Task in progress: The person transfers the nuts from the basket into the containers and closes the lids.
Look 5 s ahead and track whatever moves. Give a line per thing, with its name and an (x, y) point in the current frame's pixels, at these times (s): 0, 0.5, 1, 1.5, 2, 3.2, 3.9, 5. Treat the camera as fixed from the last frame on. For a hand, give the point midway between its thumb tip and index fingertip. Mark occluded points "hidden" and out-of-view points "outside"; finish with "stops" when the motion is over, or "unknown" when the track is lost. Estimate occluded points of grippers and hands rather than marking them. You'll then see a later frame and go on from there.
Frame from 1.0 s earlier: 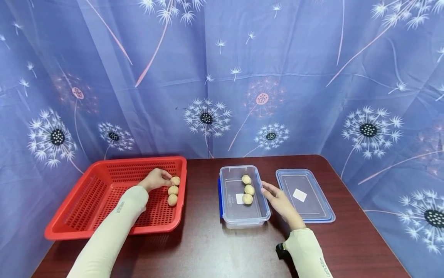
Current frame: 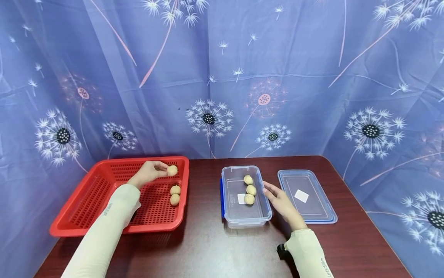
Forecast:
tan walnut: (172, 170) (173, 159) (189, 153) (218, 150) (242, 160) (242, 179) (244, 188) (244, 186)
left hand: (171, 171) (173, 161) (189, 153) (219, 150) (243, 161) (246, 180) (247, 176) (212, 146)

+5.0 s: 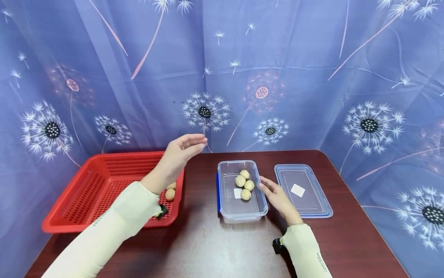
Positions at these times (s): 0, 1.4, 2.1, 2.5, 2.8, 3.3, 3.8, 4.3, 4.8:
tan walnut: (172, 185) (172, 185) (171, 186) (172, 184) (169, 181) (168, 172) (174, 161) (189, 152) (206, 143)
left hand: (207, 141) (168, 171) (173, 184) (173, 183) (172, 179) (170, 170) (176, 160) (190, 150) (207, 140)

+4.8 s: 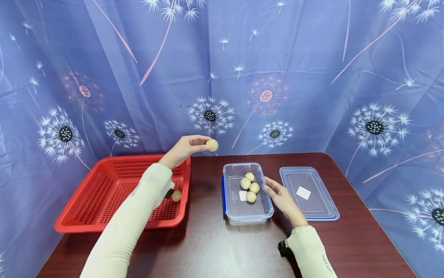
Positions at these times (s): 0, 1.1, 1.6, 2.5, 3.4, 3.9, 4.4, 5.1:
tan walnut: (212, 145) (245, 162) (249, 179) (261, 202) (237, 213) stops
left hand: (213, 143) (246, 160) (251, 177) (263, 199) (258, 173) (245, 154) (222, 147) (185, 155)

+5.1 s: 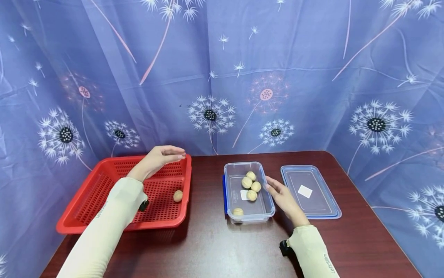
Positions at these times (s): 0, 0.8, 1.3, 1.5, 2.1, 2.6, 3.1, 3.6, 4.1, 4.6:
tan walnut: (178, 196) (178, 196) (178, 196) (178, 196) (178, 196) (176, 183) (174, 176) (179, 164) (194, 160) (209, 159)
left hand: (185, 154) (179, 179) (180, 191) (180, 193) (181, 195) (178, 182) (177, 175) (182, 163) (196, 158) (210, 157)

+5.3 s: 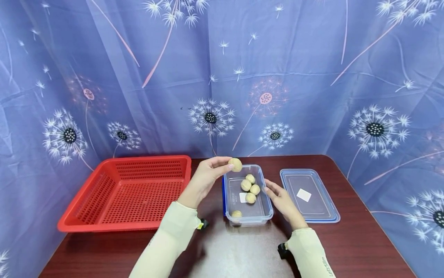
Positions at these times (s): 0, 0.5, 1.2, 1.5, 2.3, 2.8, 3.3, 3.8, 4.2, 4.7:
tan walnut: (235, 164) (237, 177) (245, 184) (245, 185) (246, 210) stops
left hand: (234, 163) (238, 175) (247, 182) (247, 185) (247, 184) (249, 183) (258, 184) (278, 185) (298, 189) (301, 204)
right hand: (267, 183) (267, 184) (267, 183) (267, 183) (267, 184) (267, 184) (271, 183) (286, 179) (304, 178) (321, 185)

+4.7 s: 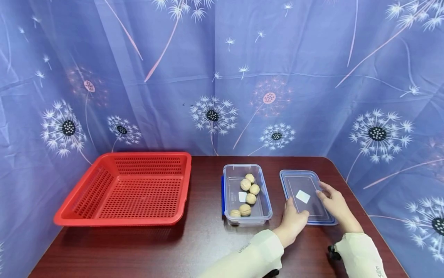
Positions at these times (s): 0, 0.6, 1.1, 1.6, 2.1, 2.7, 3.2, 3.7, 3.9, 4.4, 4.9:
clear lid with blue rim: (307, 197) (307, 197) (307, 197) (309, 195) (308, 190) (302, 180) (286, 172) (272, 164) (270, 159) (263, 153) (258, 149)
left hand: (301, 205) (298, 207) (298, 208) (300, 206) (301, 203) (294, 194) (274, 187) (259, 180) (253, 175) (241, 167) (236, 158)
right hand: (321, 187) (327, 193) (327, 194) (330, 192) (331, 186) (325, 176) (309, 167) (296, 160) (294, 158) (290, 154) (285, 151)

